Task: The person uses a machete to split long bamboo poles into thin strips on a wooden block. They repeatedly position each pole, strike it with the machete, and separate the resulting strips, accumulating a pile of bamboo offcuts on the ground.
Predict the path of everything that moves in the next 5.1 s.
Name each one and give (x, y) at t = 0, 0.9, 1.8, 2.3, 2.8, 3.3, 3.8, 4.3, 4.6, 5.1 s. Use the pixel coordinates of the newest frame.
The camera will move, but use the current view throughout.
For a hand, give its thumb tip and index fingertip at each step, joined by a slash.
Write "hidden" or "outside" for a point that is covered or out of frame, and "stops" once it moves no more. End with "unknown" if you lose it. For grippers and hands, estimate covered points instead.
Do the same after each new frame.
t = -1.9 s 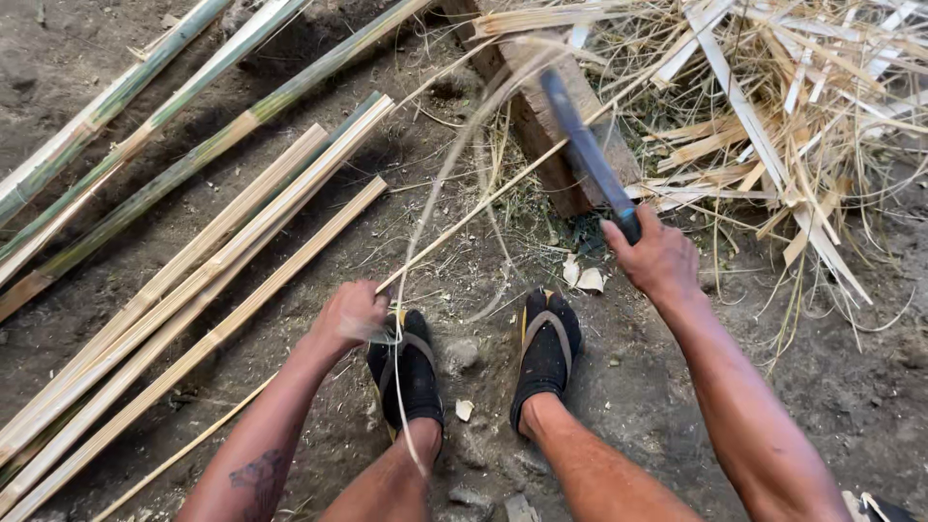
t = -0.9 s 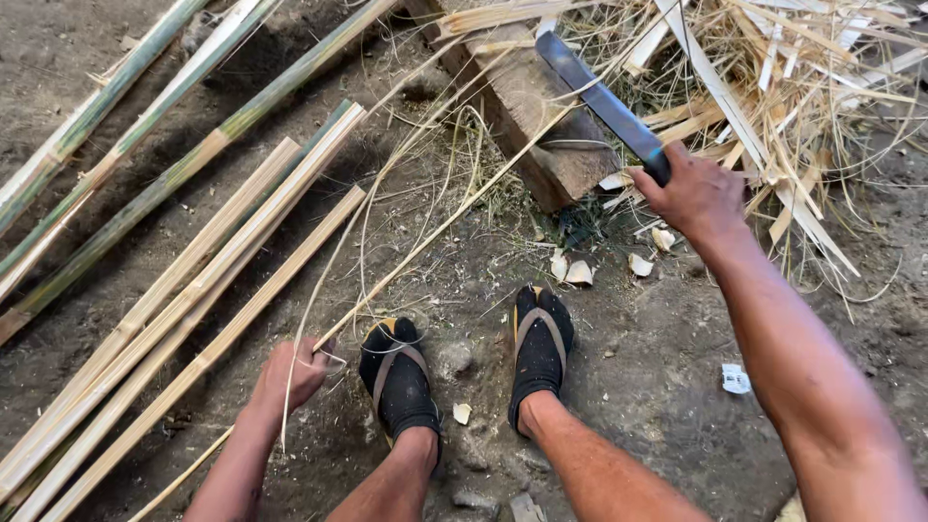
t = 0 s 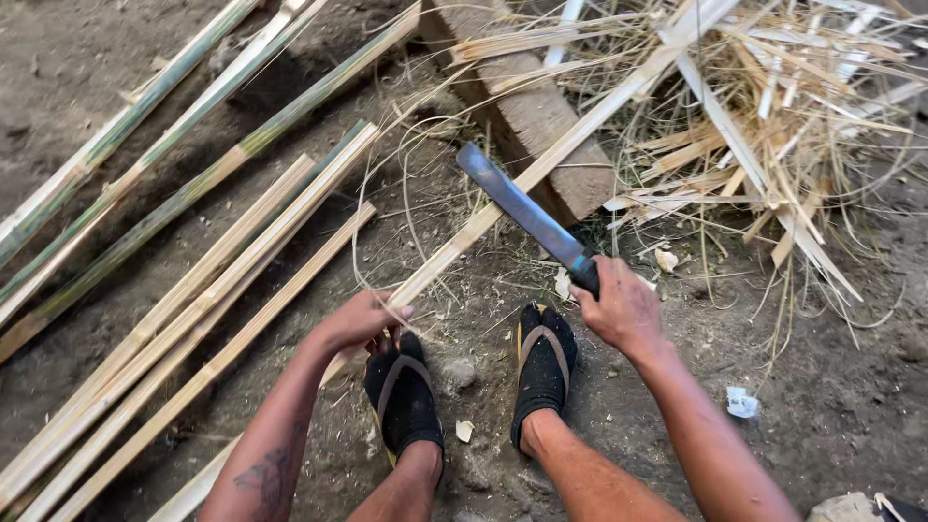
machete with dark blade and teal-banded handle: (532, 220) (552, 185) (515, 212) (467, 285) (547, 180) (585, 157) (650, 122) (626, 131) (619, 173) (498, 239)
long pale bamboo strip: (450, 251) (453, 250) (437, 253) (438, 257) (432, 260) (451, 242) (431, 245) (425, 247) (449, 239) (436, 257)
left hand: (416, 311)/(412, 319) (391, 311)/(380, 325) (396, 292)/(391, 298) (392, 296)/(386, 307) (359, 335)/(345, 343) (445, 235)/(453, 251) (370, 311)/(355, 324) (339, 331)/(323, 356) (439, 267)/(435, 257) (418, 282)/(402, 289)
right hand: (578, 286)/(601, 263) (566, 253)/(596, 258) (540, 286)/(572, 284) (529, 323)/(560, 310) (580, 247)/(605, 246) (595, 216)/(615, 230) (644, 187)/(666, 202) (631, 188)/(656, 207) (614, 249)/(645, 253) (539, 298)/(567, 295)

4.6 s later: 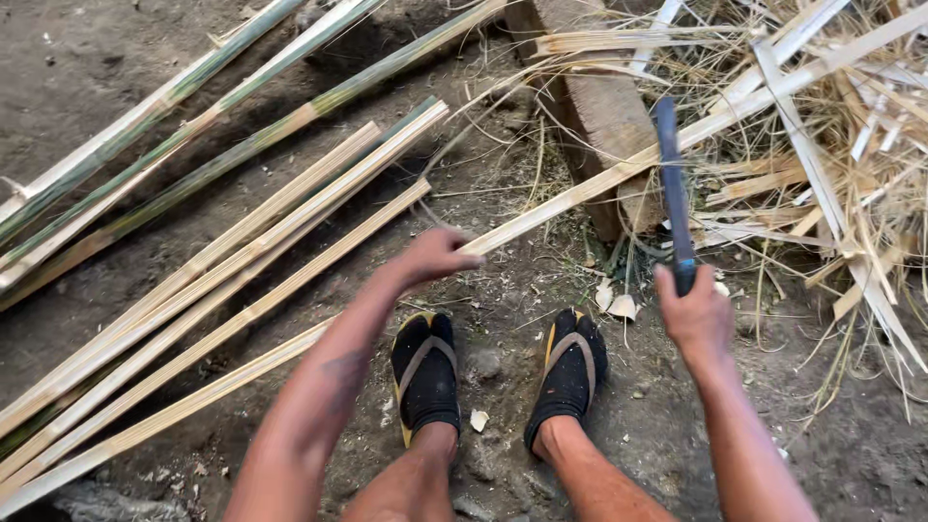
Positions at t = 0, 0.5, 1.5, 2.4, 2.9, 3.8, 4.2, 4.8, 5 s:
machete with dark blade and teal-banded handle: (676, 200) (543, 247) (686, 180) (633, 187) (716, 152) (555, 231) (622, 196) (533, 246) (524, 252)
long pale bamboo strip: (493, 239) (479, 255) (479, 249) (480, 251) (480, 249) (474, 245) (477, 250) stops
left hand: (479, 264)/(475, 254) (457, 275)/(439, 280) (354, 316)/(347, 311) (413, 303)/(394, 306) (365, 319)/(358, 327) (385, 160)/(338, 138) (450, 274)/(437, 285) (445, 281)/(432, 284) (436, 279)/(431, 281)
right hand: (658, 276)/(689, 285) (576, 312)/(604, 313) (696, 247)/(730, 261) (654, 263)/(676, 272) (723, 216)/(756, 223) (578, 311)/(607, 282) (624, 281)/(647, 291) (575, 298)/(609, 291) (566, 314)/(593, 303)

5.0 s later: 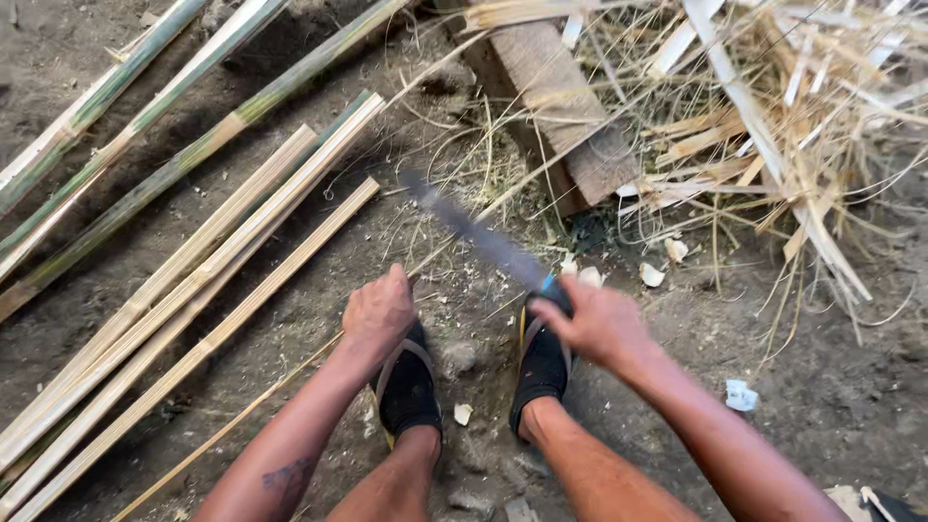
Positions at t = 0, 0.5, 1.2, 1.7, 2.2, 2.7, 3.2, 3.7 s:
machete with dark blade and teal-banded handle: (489, 242) (470, 261) (521, 207) (589, 159) (539, 196) (524, 199) (598, 145) (657, 117)
left hand: (403, 279)/(397, 282) (376, 300)/(357, 318) (372, 285)/(343, 317) (452, 234)/(443, 247) (381, 287)/(364, 295) (416, 252)/(409, 266) (371, 304)/(347, 313) (343, 317)/(329, 325)
right hand: (537, 301)/(563, 286) (539, 306)/(565, 294) (565, 271)/(585, 271) (599, 237)/(625, 241) (576, 259)/(605, 266) (550, 268)/(579, 263) (619, 218)/(640, 231) (673, 183)/(700, 188)

